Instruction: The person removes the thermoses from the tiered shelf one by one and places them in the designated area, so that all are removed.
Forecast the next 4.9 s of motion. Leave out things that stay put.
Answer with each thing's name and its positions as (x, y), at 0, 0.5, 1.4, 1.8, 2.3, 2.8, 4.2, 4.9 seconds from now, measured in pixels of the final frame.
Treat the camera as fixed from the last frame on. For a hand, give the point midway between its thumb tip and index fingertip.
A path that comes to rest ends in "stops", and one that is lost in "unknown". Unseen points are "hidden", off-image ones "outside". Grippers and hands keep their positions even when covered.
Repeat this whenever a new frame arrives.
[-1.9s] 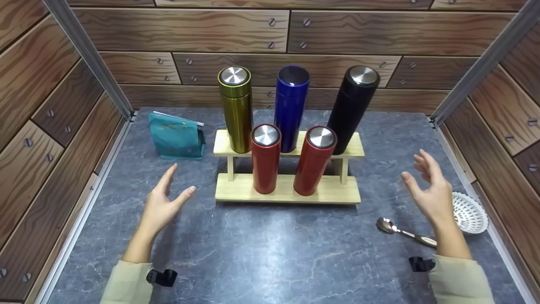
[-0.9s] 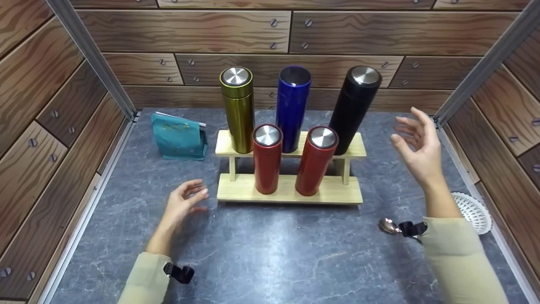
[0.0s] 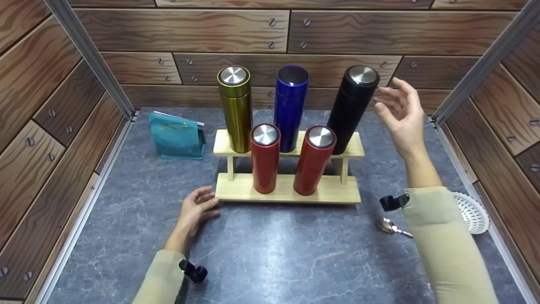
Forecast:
black thermos: (351, 109) (351, 109) (351, 109) (351, 110) (362, 108) (385, 111) (386, 136) (379, 140)
right hand: (388, 99) (376, 93) (366, 94) (365, 93) (379, 92) (409, 93) (404, 123) (396, 128)

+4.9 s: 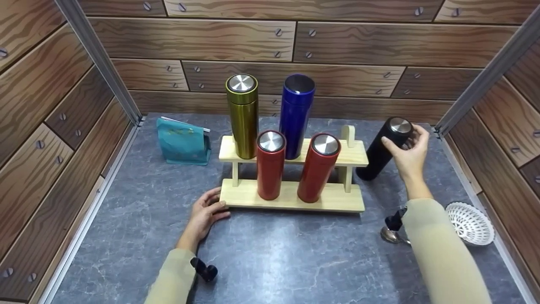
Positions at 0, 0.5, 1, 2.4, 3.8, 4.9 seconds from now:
right hand: (400, 137) (398, 138) (401, 141) (398, 147) (341, 109) (306, 98)

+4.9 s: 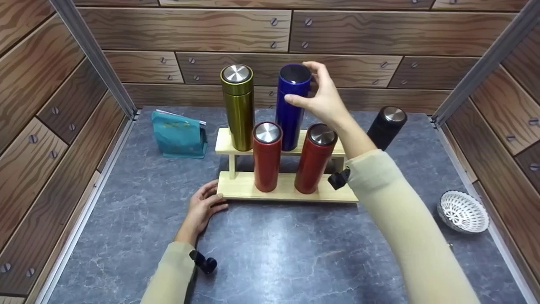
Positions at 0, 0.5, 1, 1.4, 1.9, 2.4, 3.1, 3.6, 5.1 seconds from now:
blue thermos: (291, 107) (297, 108) (313, 105) (327, 105) (345, 110) (360, 115) (385, 125) (408, 128) (417, 139)
right hand: (302, 88) (307, 90) (325, 85) (341, 86) (359, 90) (378, 95) (408, 105) (435, 110) (439, 123)

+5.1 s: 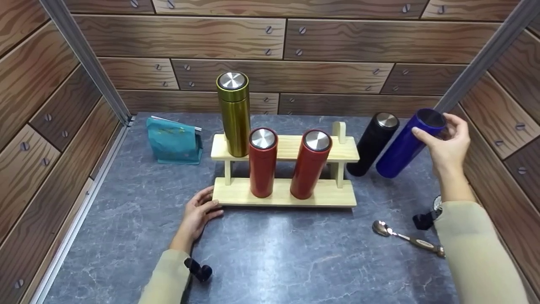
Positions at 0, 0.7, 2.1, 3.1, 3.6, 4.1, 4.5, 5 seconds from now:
blue thermos: (409, 144) (399, 145) (397, 147) stops
right hand: (431, 128) (419, 133) (418, 138) (423, 150) (418, 149) (402, 143) (388, 136) (366, 125)

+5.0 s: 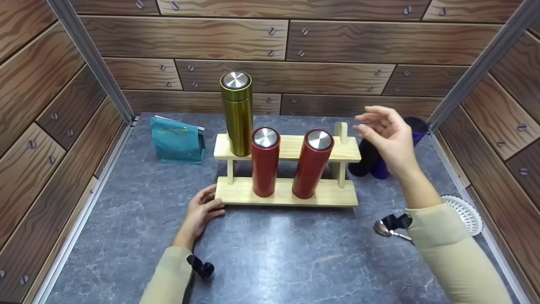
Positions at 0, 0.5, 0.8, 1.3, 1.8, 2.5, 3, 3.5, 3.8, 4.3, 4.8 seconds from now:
olive-gold thermos: (238, 114) (238, 114) (238, 114) (238, 114) (238, 114) (239, 114) (239, 114) (258, 110) (270, 107) (284, 112) (301, 114)
right hand: (367, 124) (341, 111) (321, 105) (291, 100) (275, 93) (252, 92) (248, 94) (267, 90) (280, 86) (297, 90) (317, 92)

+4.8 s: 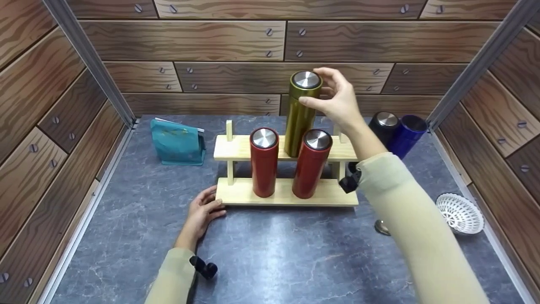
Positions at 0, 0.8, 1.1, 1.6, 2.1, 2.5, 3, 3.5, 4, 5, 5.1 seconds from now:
olive-gold thermos: (300, 114) (333, 115) (346, 120) (362, 125) (384, 131) (402, 137) (419, 146) (427, 151) (430, 155) (427, 151) (427, 150)
right hand: (315, 92) (349, 93) (363, 97) (384, 104) (409, 110) (427, 118) (446, 127) (453, 133) (456, 138) (450, 136) (450, 135)

